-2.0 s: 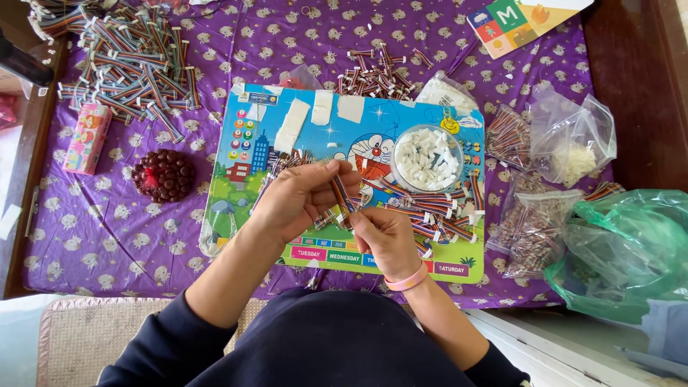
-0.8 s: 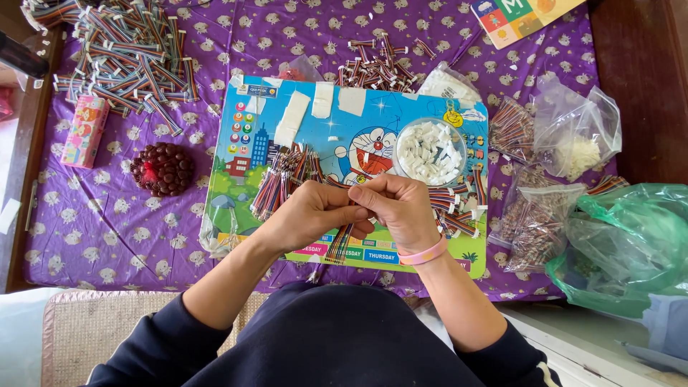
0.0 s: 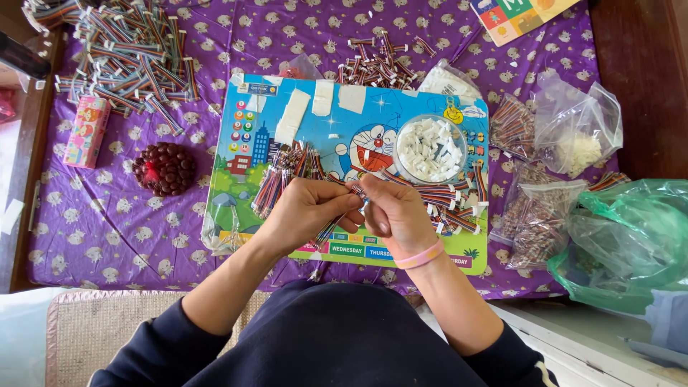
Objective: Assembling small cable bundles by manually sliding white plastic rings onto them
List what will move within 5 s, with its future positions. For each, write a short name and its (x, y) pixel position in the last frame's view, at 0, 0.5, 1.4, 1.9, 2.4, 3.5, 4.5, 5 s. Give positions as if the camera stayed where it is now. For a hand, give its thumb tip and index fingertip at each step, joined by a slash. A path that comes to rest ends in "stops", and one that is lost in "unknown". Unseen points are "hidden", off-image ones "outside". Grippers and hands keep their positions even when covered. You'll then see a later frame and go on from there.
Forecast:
multicolored wire bundle: (332, 225) (327, 228) (325, 234) (314, 231) (313, 228) (312, 231) (349, 216) (351, 215)
small white plastic ring: hidden hidden (361, 202) (364, 212) (365, 214) (356, 218) (356, 211) (358, 212)
left hand: (360, 200)/(364, 216) (357, 200)/(362, 204) (354, 216)/(358, 222) (354, 225)/(358, 229) (354, 227)/(357, 231) (347, 232)/(348, 236) (348, 221)/(349, 234) (346, 214)/(352, 228)
right hand: (363, 174)/(354, 193) (361, 176)/(355, 205) (368, 210)/(356, 191) (370, 218)/(361, 207) (371, 221)/(361, 209) (366, 226)/(359, 216) (354, 222)/(354, 215) (355, 217)/(357, 209)

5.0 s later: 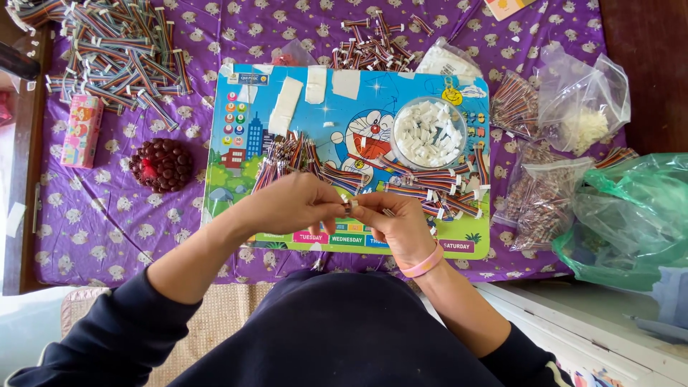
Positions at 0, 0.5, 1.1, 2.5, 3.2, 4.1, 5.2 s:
multicolored wire bundle: hidden hidden hidden (328, 171) (329, 169) (321, 205) (332, 209)
left hand: (341, 206)/(347, 221) (344, 210)/(341, 228) (348, 205)/(344, 210) (315, 167)/(313, 159) (333, 163)/(343, 171) (345, 181)/(350, 187) (344, 208)/(352, 210)
right hand: (351, 208)/(352, 200) (351, 212)/(352, 207) (363, 205)/(363, 199) (362, 176)/(364, 185) (344, 200)/(337, 208) (352, 162)/(353, 182) (354, 201)/(343, 191)

